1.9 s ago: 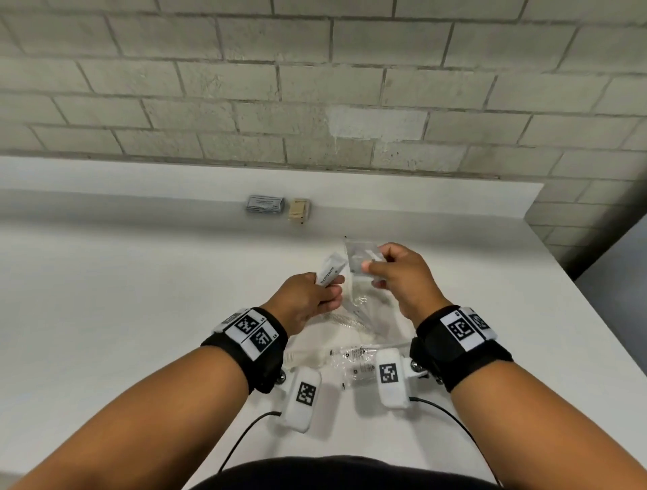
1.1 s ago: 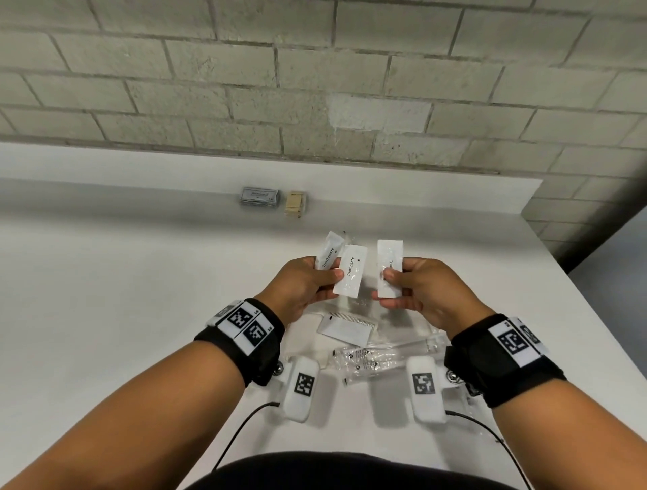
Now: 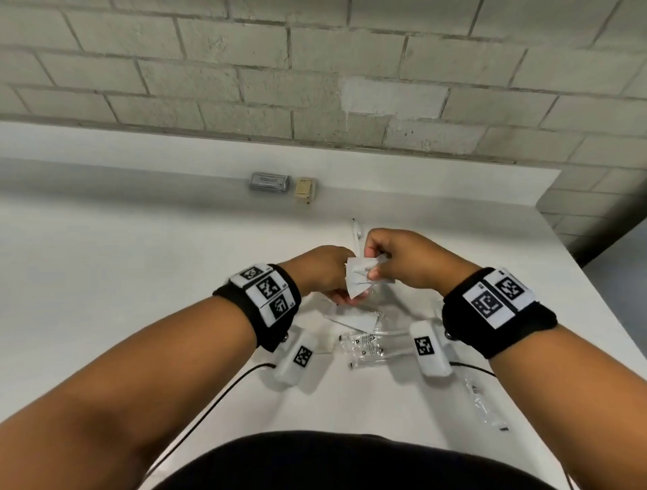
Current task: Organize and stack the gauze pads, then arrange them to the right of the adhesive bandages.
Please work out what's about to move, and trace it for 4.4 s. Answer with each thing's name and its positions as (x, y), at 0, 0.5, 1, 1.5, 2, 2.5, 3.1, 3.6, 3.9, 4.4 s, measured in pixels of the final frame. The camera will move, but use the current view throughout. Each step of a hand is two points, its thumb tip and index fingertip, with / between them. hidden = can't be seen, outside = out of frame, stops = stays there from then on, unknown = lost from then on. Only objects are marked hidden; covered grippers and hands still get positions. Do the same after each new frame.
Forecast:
white gauze packet stack: (361, 275) (407, 264) (385, 219) (343, 245) (353, 275) (323, 244) (309, 262) (314, 265) (311, 260) (312, 259)
white gauze packet: (354, 319) (361, 285) (360, 247) hidden hidden hidden hidden hidden hidden hidden
left hand: (362, 292)/(364, 282) (353, 278)/(354, 287) (352, 252)/(350, 245) (353, 236)/(366, 237) (364, 276)/(377, 258) (325, 226)/(328, 208) (297, 263)/(301, 255) (303, 274)/(309, 251) (305, 269)/(307, 251) (300, 261)/(304, 251)
right hand: (371, 277)/(369, 264) (410, 272)/(410, 269) (385, 227)/(389, 226) (348, 245)/(337, 255) (342, 302)/(332, 223) (332, 251)/(328, 256) (319, 262)/(314, 263) (318, 268)/(319, 261) (318, 269)/(316, 252) (325, 260)/(323, 254)

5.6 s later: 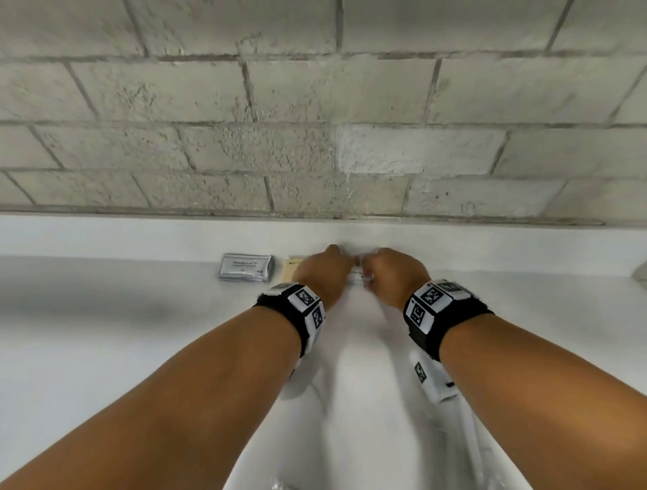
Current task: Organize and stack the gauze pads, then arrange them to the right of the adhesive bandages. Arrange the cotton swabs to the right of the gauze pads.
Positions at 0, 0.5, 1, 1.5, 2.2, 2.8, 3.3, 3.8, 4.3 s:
wrapped long white swab: hidden hidden hidden hidden hidden outside (475, 461) (422, 335) (425, 342)
wrapped long white swab: hidden hidden hidden hidden hidden outside (574, 421) (479, 360) (479, 360)
wrapped long white swab: hidden hidden (477, 425) (440, 488) outside outside outside (559, 384) hidden
left hand: (337, 273)/(346, 264) (337, 269)/(342, 262) (379, 402)/(386, 372) outside outside outside outside/(422, 458) (404, 346)/(396, 317) (359, 334)/(376, 312)
right hand: (367, 280)/(362, 276) (367, 285)/(370, 269) (445, 375)/(452, 349) (452, 480)/(439, 413) outside outside (577, 461)/(588, 453) (561, 353)/(566, 352) (504, 363)/(464, 341)

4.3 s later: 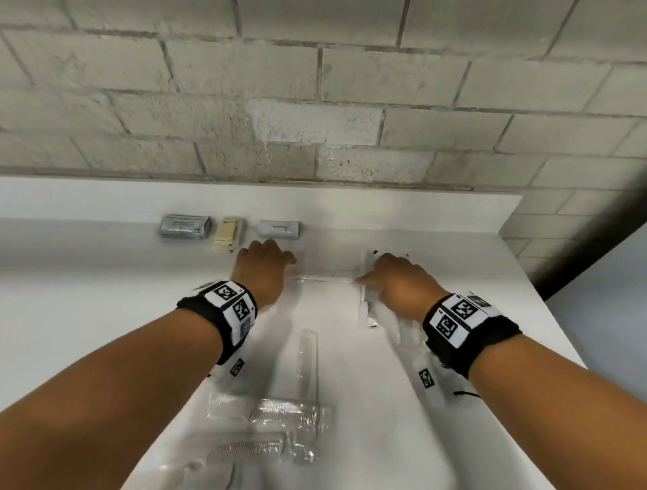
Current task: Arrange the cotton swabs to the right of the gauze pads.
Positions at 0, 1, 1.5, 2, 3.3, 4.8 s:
wrapped long white swab: (326, 278) (321, 286) (327, 283) (323, 272) (322, 264) (322, 264)
wrapped long white swab: (367, 293) (351, 287) (346, 286) (333, 273) (338, 265) (338, 265)
wrapped long white swab: (388, 279) (388, 279) (388, 279) (388, 279) (347, 262) (348, 267)
wrapped long white swab: hidden hidden hidden (416, 275) (416, 275) (363, 264)
left hand: (274, 274)/(292, 258) (331, 291)/(317, 253) (337, 297)/(324, 251) (325, 310)/(322, 256) (352, 315)/(345, 266) (337, 296)/(326, 255)
right hand: (382, 290)/(357, 277) (348, 265)/(357, 277) (358, 283)/(352, 261) (337, 297)/(332, 264) (352, 300)/(351, 291) (357, 302)/(354, 264)

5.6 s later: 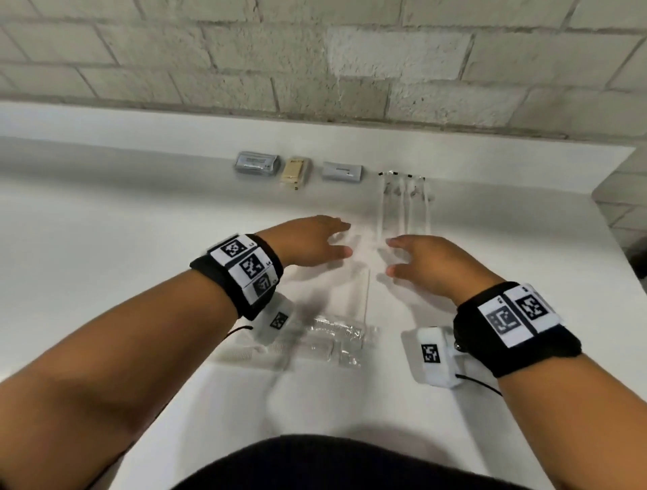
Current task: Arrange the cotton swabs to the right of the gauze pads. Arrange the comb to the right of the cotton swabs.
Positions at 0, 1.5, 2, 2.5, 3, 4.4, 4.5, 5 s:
wrapped white comb: hidden (232, 401) (390, 300) (571, 288) (552, 259) (534, 233) stops
wrapped white comb: hidden (344, 320) (414, 300) (586, 288) (585, 275) (607, 266) (636, 267) outside
wrapped white comb: (329, 329) (356, 307) (412, 286) (543, 279) (538, 263) (523, 234) stops
wrapped white comb: (356, 313) (355, 308) (415, 291) (550, 280) (546, 259) hidden hidden hidden
left hand: (352, 249)/(349, 221) (242, 388)/(235, 364) (388, 289)/(382, 295) (505, 274)/(510, 287) (511, 278)/(490, 267) (489, 287)/(485, 273) stops
right hand: (386, 269)/(387, 236) (351, 338)/(366, 321) (383, 311)/(392, 292) (543, 287)/(550, 268) (541, 256)/(556, 245) (578, 293)/(579, 267) (589, 283)/(590, 261) (551, 214)/(576, 231)

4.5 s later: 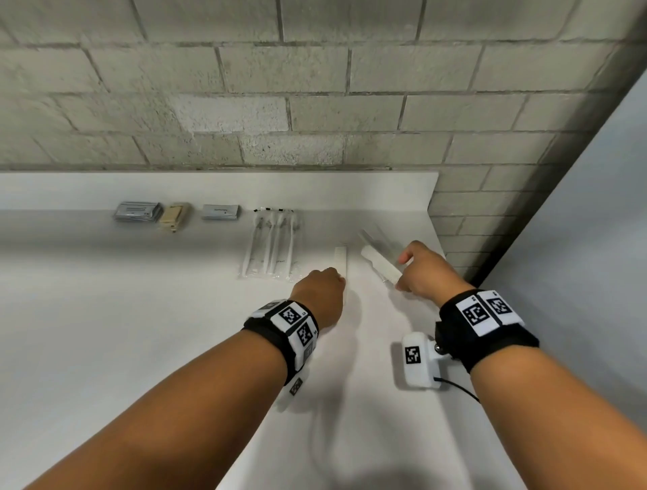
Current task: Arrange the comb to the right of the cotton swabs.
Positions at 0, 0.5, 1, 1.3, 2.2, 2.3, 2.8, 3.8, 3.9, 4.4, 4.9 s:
wrapped white comb: (383, 266) (358, 261) (340, 259) (336, 247) (344, 233) stops
wrapped white comb: (379, 251) (379, 251) (379, 251) (377, 253) (368, 259) (364, 260) (361, 255) stops
wrapped white comb: hidden hidden hidden hidden hidden hidden (388, 251) (394, 265) (393, 267) (377, 257) (373, 255)
left hand: (335, 299)/(335, 287) (336, 297)/(332, 287) (338, 290)/(332, 278) (334, 279)/(328, 268) (335, 270)/(341, 263) (334, 271)/(339, 267) (353, 270)/(360, 262) (352, 267)/(359, 262) (352, 268)/(360, 263) (354, 271)/(365, 263) (330, 268)/(336, 258)
right hand: (404, 283)/(403, 265) (355, 231)/(371, 243) (355, 289)/(351, 266) (351, 278)/(349, 261) (367, 274)/(362, 255) (363, 273)/(360, 255) (382, 265)/(403, 256) (393, 239)/(395, 233) (397, 260)/(389, 242) (381, 264)/(372, 242) (367, 277)/(360, 257)

